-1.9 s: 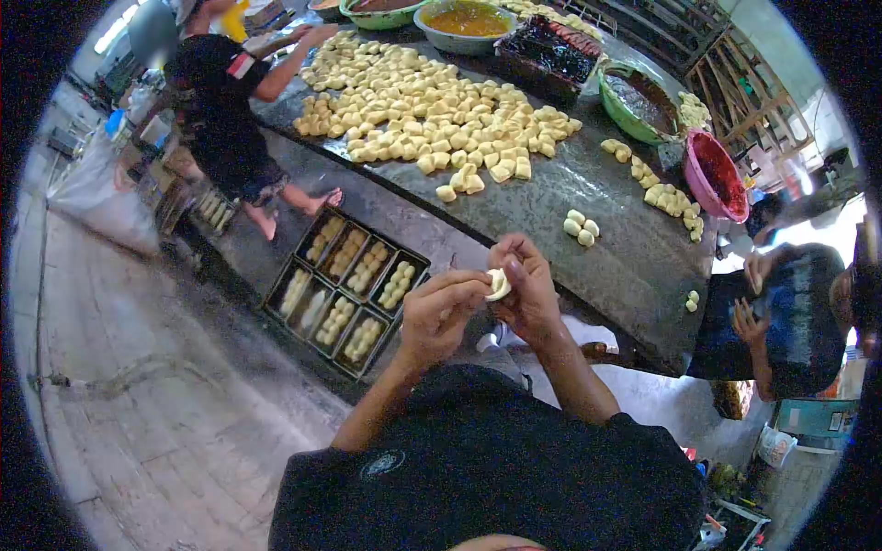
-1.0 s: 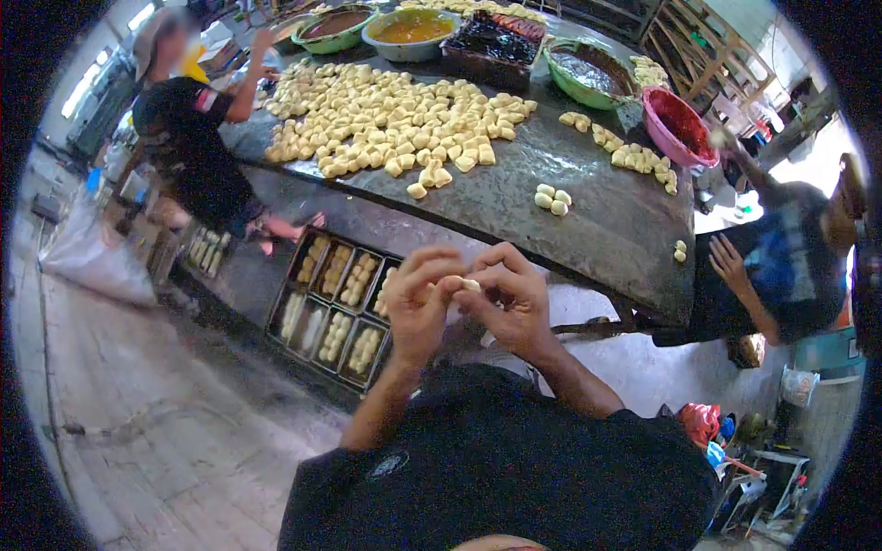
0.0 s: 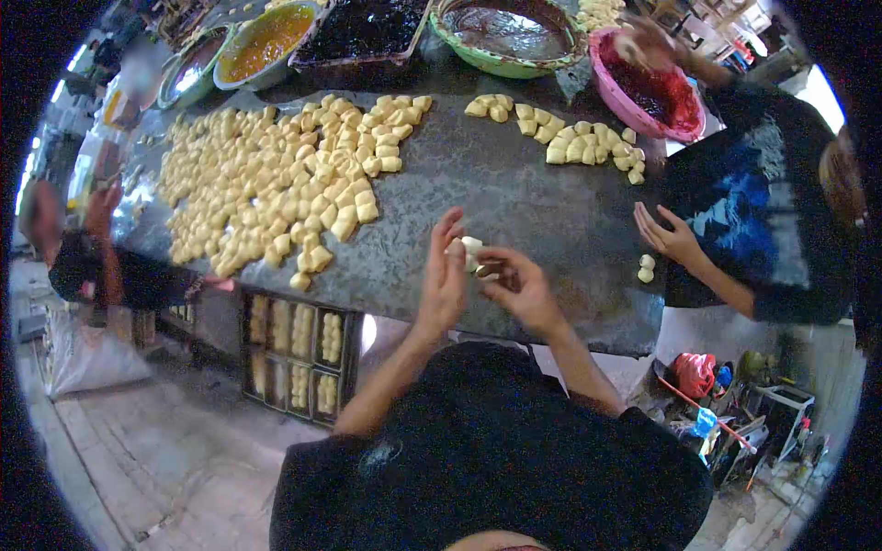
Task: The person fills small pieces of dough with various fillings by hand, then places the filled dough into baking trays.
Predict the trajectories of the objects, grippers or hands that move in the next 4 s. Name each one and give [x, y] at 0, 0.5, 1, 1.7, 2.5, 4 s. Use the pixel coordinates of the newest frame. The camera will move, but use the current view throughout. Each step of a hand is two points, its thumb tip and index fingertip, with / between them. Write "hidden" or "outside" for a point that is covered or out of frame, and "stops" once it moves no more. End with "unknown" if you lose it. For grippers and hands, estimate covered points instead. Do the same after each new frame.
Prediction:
small dough piece: hidden hidden [500, 40] [463, 89] [380, 372] [453, 352]
left hand: [457, 246]/[461, 216] [558, 265]/[556, 223] [453, 164]/[434, 118] [405, 172]/[413, 156] [335, 430]/[329, 424] [418, 397]/[418, 374]
right hand: [483, 287]/[479, 269] [519, 238]/[509, 234] [501, 41]/[501, 30] [464, 88]/[452, 88] [340, 410]/[349, 415] [435, 384]/[432, 367]

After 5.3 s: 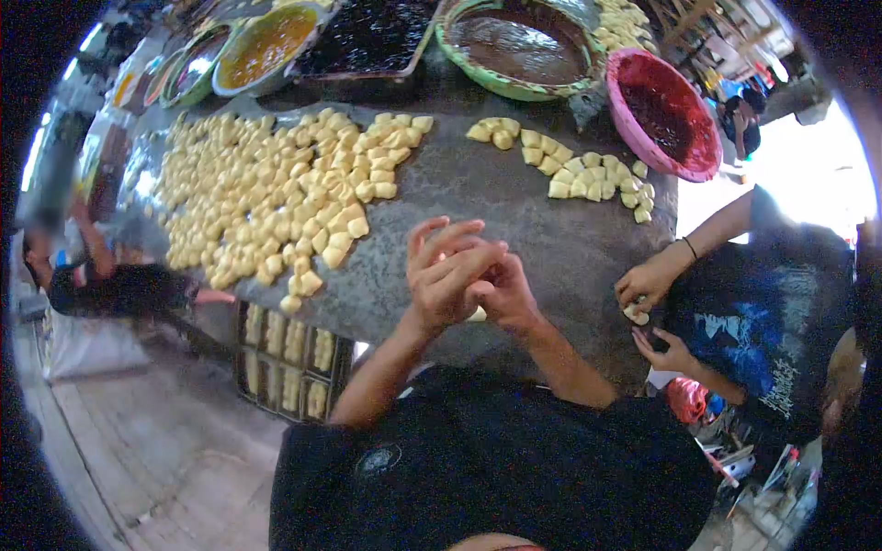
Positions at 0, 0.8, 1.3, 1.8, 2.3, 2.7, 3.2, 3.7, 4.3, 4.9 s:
small dough piece: hidden [529, 59] [511, 64] [388, 271] [322, 433] [283, 511] [291, 525] [335, 470] [508, 307] [507, 306]
left hand: [505, 283]/[496, 249] [369, 189]/[367, 170] [288, 215]/[309, 212] [352, 282]/[367, 269] [311, 452]/[298, 439] [272, 516]/[270, 509] [284, 528]/[274, 527] [323, 476]/[322, 469] [407, 346]/[415, 326] [521, 370]/[521, 308]
right hand: [459, 285]/[455, 261] [521, 57]/[529, 51] [508, 62]/[502, 60] [392, 272]/[380, 262] [319, 447]/[320, 434] [281, 530]/[283, 528] [281, 542]/[282, 528] [324, 489]/[321, 475] [517, 321]/[518, 301] [471, 322]/[471, 298]

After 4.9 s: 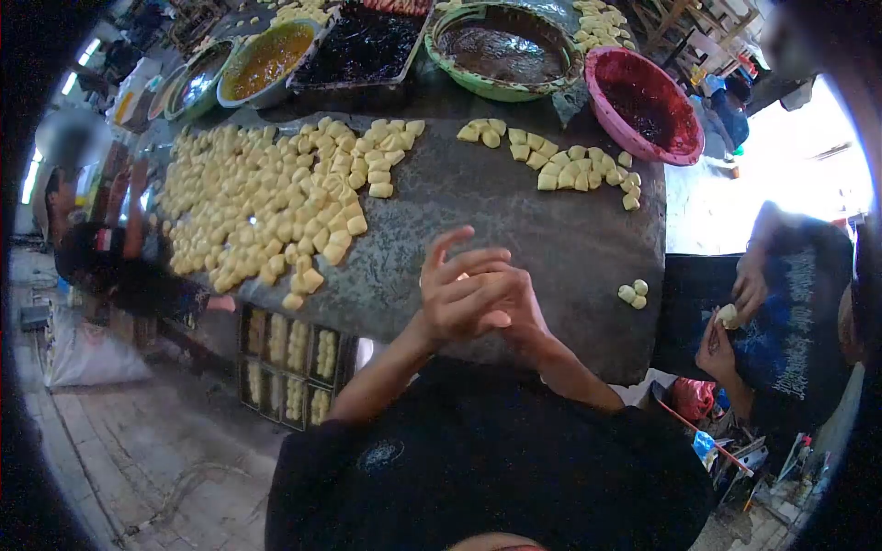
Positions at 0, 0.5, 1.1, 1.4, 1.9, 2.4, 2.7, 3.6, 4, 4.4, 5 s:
small dough piece: hidden [485, 204] [486, 67] [423, 93] [272, 379] [271, 504] [268, 518] [383, 443] [492, 314] [495, 307] hidden
left hand: [516, 330]/[512, 270] [500, 263]/[464, 140] [404, 234]/[404, 217] [366, 245]/[370, 224] [254, 382]/[265, 371] [267, 500]/[262, 497] [273, 526]/[259, 519] [370, 444]/[372, 434] [449, 332]/[455, 300] [451, 306]/[472, 269] [452, 294]/[454, 272]
right hand: [466, 292]/[464, 270] [530, 239]/[499, 202] [489, 70]/[474, 66] [433, 98]/[421, 96] [302, 389]/[277, 371] [255, 502]/[258, 494] [264, 515]/[262, 503] [380, 447]/[384, 441] [501, 345]/[505, 323] [483, 323]/[488, 282] [465, 290]/[462, 275]

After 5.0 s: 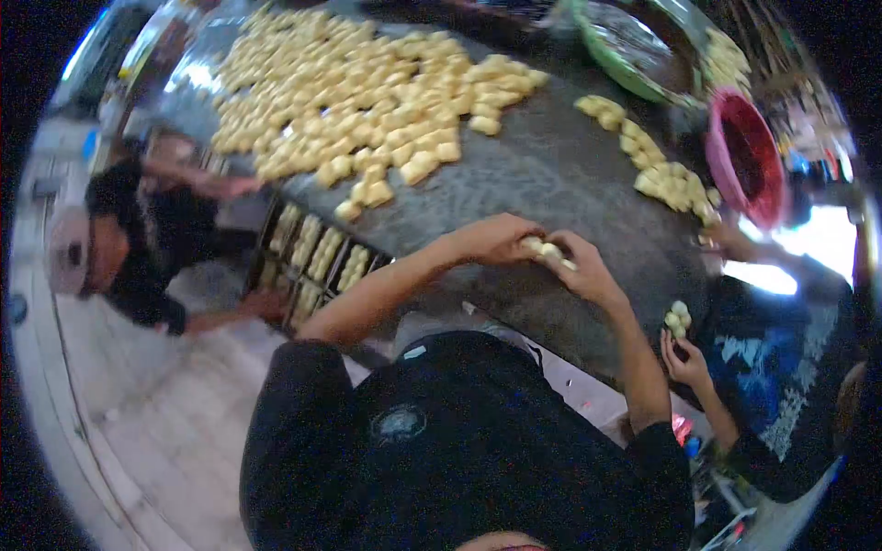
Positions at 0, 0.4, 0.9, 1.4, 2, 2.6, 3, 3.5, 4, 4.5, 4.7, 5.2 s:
cluster of filled dough balls: [547, 252] [380, 312] [311, 347] [329, 330] [331, 321] stops
small dough piece: hidden hidden hidden hidden hidden hidden [572, 356] [724, 134] [621, 54] [632, 55] [628, 54] [648, 49]
irregular dough piece: hidden hidden hidden hidden hidden hidden hidden hidden hidden hidden [490, 79] [431, 156]
left hand: [534, 260]/[541, 238] [364, 328]/[370, 310] [301, 361]/[302, 347] [322, 335]/[313, 323] [318, 336]/[308, 325] [353, 248]/[349, 226] [609, 405]/[653, 372] [774, 382]/[805, 374] [537, 53]/[544, 41] [504, 63]/[503, 57] [479, 62]/[481, 60] [403, 112]/[417, 119]
right hand: [547, 261]/[548, 244] [368, 329]/[362, 310] [295, 359]/[290, 348] [323, 328]/[318, 325] [298, 298]/[286, 286] [361, 244]/[363, 227] [599, 325]/[588, 291] [730, 145]/[726, 130] [629, 62]/[622, 52] [633, 54]/[626, 49] [636, 65]/[622, 56] [653, 50]/[650, 44]

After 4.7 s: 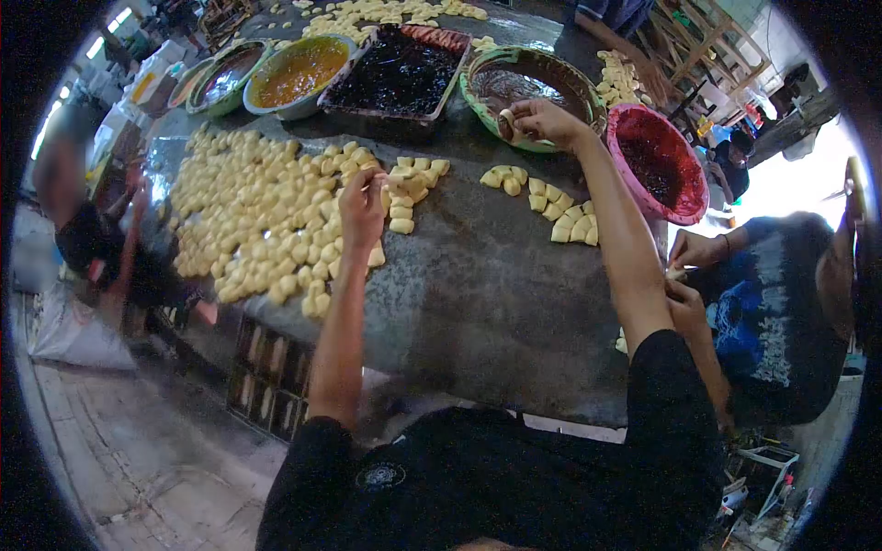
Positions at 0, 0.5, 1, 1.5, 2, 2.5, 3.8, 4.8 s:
small dough piece: [509, 123] [533, 106] [511, 132] [422, 325] [361, 480] [365, 475] [455, 322] hidden
small dough piece: hidden hidden hidden hidden [427, 287] [427, 287] [427, 287] [414, 369]
irregular dough piece: [395, 183] [358, 266] [398, 269] [434, 272] stops
left hand: [378, 177]/[380, 174] [323, 239]/[336, 242] [486, 225]/[481, 200] [396, 334]/[414, 328] [339, 487]/[339, 485] [354, 507]/[345, 502] [388, 297]/[395, 284] [396, 410]/[432, 364]
right hand: [517, 131]/[504, 127] [536, 105]/[533, 99] [520, 133]/[511, 128] [444, 352]/[435, 331] [351, 490]/[353, 480] [365, 473]/[364, 466] [458, 312]/[463, 303] [404, 373]/[417, 350]

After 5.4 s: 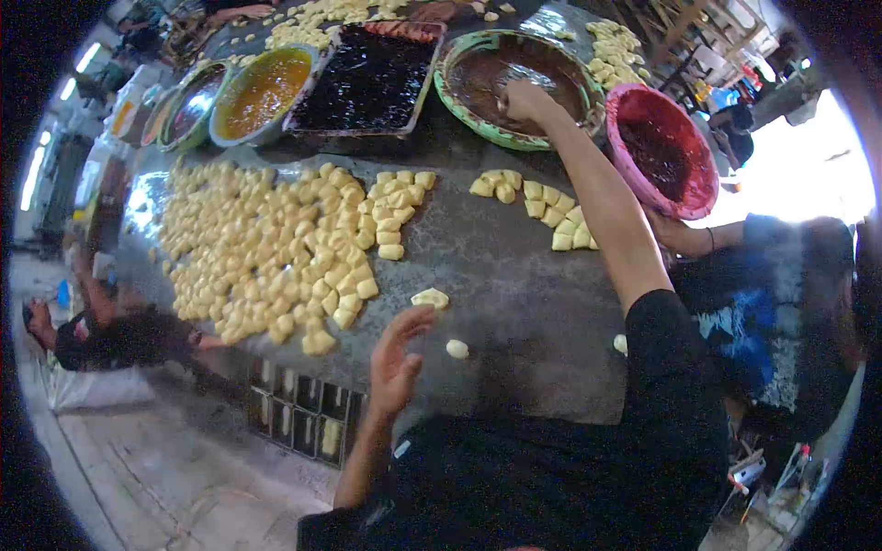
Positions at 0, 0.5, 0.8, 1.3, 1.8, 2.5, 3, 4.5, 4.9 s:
small dough piece: [504, 101] [484, 117] [370, 394] [330, 518] [339, 536] [433, 432] [473, 334] [462, 334] [462, 334]
irregular dough piece: [430, 298] [430, 298] [430, 298] [430, 298] [430, 298] [430, 298] [430, 298] [466, 282] [478, 108]
left hand: [419, 359]/[422, 307] [379, 370]/[382, 348] [349, 415]/[353, 402] [327, 542]/[314, 529] outside/[320, 545] [418, 441]/[420, 438] [435, 354]/[429, 330] [386, 423]/[400, 309] [419, 332]/[415, 304]
right hand: [500, 115]/[500, 104] [494, 129]/[480, 126] [367, 426]/[353, 410] [336, 533]/[321, 526] outside [432, 448]/[435, 435] [479, 353]/[475, 337] [465, 310]/[460, 272] [488, 116]/[481, 114]

